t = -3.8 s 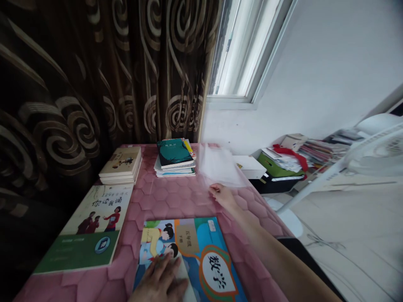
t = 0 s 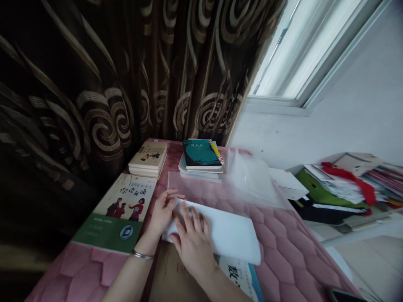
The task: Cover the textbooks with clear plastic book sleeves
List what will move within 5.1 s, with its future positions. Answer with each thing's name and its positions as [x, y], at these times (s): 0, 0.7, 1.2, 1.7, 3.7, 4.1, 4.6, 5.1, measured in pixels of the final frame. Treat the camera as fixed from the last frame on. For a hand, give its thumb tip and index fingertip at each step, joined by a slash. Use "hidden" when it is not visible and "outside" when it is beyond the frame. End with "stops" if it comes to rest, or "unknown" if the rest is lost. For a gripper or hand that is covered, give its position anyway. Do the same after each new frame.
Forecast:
blue math textbook: [211, 258] [208, 255] [205, 247] [208, 246] [209, 245] [211, 244] [209, 240] [208, 238]
left hand: [177, 196]/[177, 193] [179, 199]/[180, 193] [176, 194]/[175, 191] [178, 196]/[175, 190] [177, 195]/[174, 194] [177, 194]/[174, 200] stops
right hand: [175, 232]/[173, 213] [173, 228]/[175, 208] [235, 203]/[240, 194] [241, 208]/[244, 209] [248, 206]/[247, 213] [246, 208]/[248, 216] [249, 209]/[247, 210] [248, 208]/[246, 212]

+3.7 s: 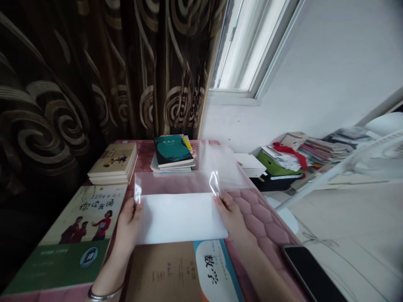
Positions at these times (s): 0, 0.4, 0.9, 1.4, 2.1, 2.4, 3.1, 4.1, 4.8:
blue math textbook: [181, 247] [184, 245] [182, 241] [181, 238] [181, 237] [182, 236] [181, 236] [182, 233] [181, 232]
clear plastic book sleeve: [178, 185] [179, 185] [180, 183] [179, 184] [182, 187] [182, 188] [182, 190] [182, 195] [181, 197]
left hand: [144, 201]/[142, 201] [145, 201]/[143, 207] stops

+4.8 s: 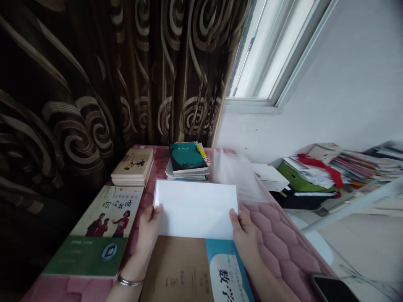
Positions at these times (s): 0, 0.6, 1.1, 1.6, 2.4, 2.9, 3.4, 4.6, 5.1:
clear plastic book sleeve: [196, 204] [196, 205] [196, 207] [196, 207] [190, 213] stops
left hand: [161, 206]/[159, 212] [159, 206]/[159, 213] [160, 205]/[159, 213] [159, 208]/[157, 217] [159, 211]/[151, 208] [167, 215]/[175, 205] [179, 222]/[180, 208] [186, 204]/[182, 193] [184, 203]/[181, 193]
right hand: [231, 210]/[232, 220] [231, 211]/[232, 220] [231, 211]/[232, 221] [231, 211]/[230, 218] [222, 209]/[223, 211] [220, 212]/[216, 207] [222, 214]/[217, 207] [191, 205]/[191, 192] [189, 199]/[193, 189]

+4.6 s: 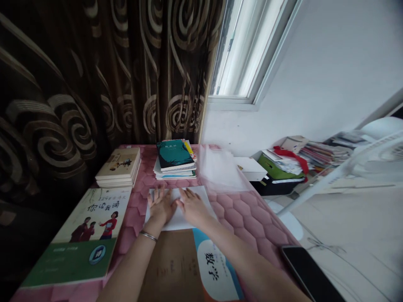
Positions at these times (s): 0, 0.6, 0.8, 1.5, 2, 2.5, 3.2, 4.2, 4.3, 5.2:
left hand: [175, 200]/[171, 190] [173, 199]/[170, 190] [174, 198]/[170, 190] [174, 199]/[171, 190] [155, 197]/[155, 190] [154, 211]/[151, 199] [158, 220]/[154, 209] [158, 220]/[154, 209] [158, 220]/[153, 209] [163, 217]/[166, 203]
right hand: [179, 200]/[179, 188] [177, 195]/[181, 185] [192, 194]/[198, 184] [182, 202]/[183, 192] [183, 204]/[184, 194] [182, 204]/[184, 193] [147, 200]/[157, 196] [146, 191]/[156, 191] [147, 189]/[155, 189] [202, 205]/[198, 207]

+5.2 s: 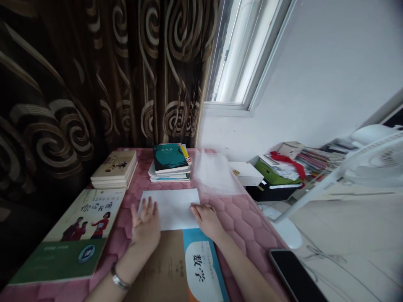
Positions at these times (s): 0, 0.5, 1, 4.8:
blue math textbook: [173, 236] [173, 236] [173, 236] [172, 244]
clear plastic book sleeve: [171, 209] [171, 209] [171, 209] [140, 215]
left hand: [154, 218]/[158, 204] [203, 215]/[197, 200] [204, 216]/[199, 203] [126, 222]/[120, 219]
right hand: [193, 207]/[190, 210] [201, 198]/[203, 195] [196, 189]/[201, 188] [221, 212]/[223, 216]

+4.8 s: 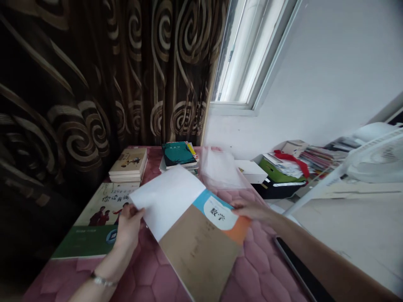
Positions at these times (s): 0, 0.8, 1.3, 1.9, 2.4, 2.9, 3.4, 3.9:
blue math textbook: [194, 222] [200, 220] [204, 218] [211, 213] [189, 210] stops
clear plastic book sleeve: [167, 198] hidden hidden [211, 213] [189, 210] stops
right hand: [231, 202]/[233, 206] [183, 196]/[180, 191] [182, 207]/[175, 198] [212, 189]/[205, 191] [213, 200]/[208, 193] [202, 202]/[197, 194] stops

